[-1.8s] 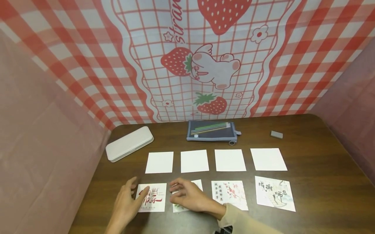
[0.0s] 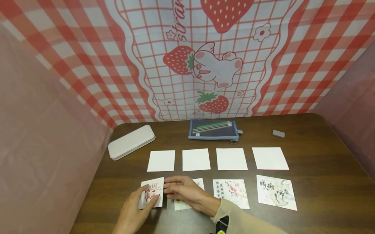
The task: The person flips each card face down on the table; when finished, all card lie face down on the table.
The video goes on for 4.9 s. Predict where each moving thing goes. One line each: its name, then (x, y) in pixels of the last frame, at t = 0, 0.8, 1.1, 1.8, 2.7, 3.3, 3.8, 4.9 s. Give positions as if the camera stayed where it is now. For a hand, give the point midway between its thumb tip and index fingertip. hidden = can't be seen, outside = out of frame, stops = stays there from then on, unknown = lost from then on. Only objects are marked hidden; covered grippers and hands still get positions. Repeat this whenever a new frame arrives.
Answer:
left hand: (153, 190) (159, 190) (155, 189) (139, 187) (142, 192) (144, 193) (145, 193) (181, 190)
right hand: (165, 184) (159, 185) (159, 182) (166, 181) (165, 182) (165, 183) (169, 181) (198, 177)

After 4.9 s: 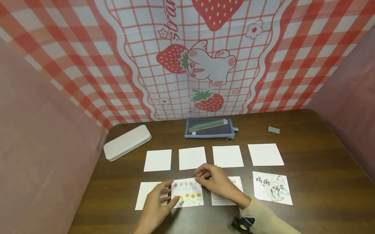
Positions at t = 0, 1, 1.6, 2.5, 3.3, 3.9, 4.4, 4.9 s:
card with sunflowers: (187, 192) (188, 191) (190, 191) (190, 192) (190, 192) (191, 186) (191, 182) (190, 183)
left hand: (177, 189) (181, 189) (182, 189) (188, 191) (195, 190) (192, 186) (183, 182) (176, 183)
right hand: (195, 176) (198, 180) (200, 182) (202, 179) (196, 182) (192, 181) (197, 176) (202, 177)

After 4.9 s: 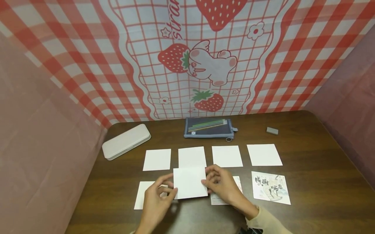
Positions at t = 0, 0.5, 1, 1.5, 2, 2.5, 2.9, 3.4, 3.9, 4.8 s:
card with sunflowers: (190, 183) (190, 189) stops
left hand: (177, 183) (176, 189) (178, 189) (178, 188) (190, 188) (207, 188) (214, 187) (218, 186) stops
right hand: (202, 177) (200, 181) (201, 182) (201, 182) (204, 180) (218, 174) (229, 174) (236, 175) (238, 178) (237, 180)

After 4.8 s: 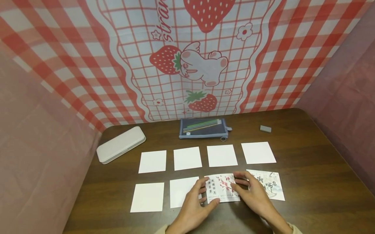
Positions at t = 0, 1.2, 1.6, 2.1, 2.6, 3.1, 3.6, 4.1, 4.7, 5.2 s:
left hand: (214, 188) (218, 188) (221, 185) (218, 182) (212, 177) (210, 180) (211, 183) (211, 184) (215, 180) (240, 186)
right hand: (232, 178) (235, 171) (227, 177) (222, 179) (231, 175) (234, 174) (234, 177) (233, 177) (236, 175) (252, 172)

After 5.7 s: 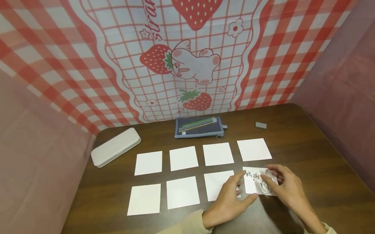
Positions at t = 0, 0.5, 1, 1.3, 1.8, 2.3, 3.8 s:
left hand: (251, 182) (254, 179) (256, 178) (256, 179) (258, 181) (259, 178) (244, 172)
right hand: (263, 171) (270, 172) (272, 171) (273, 171) (278, 170) (276, 167) (268, 170)

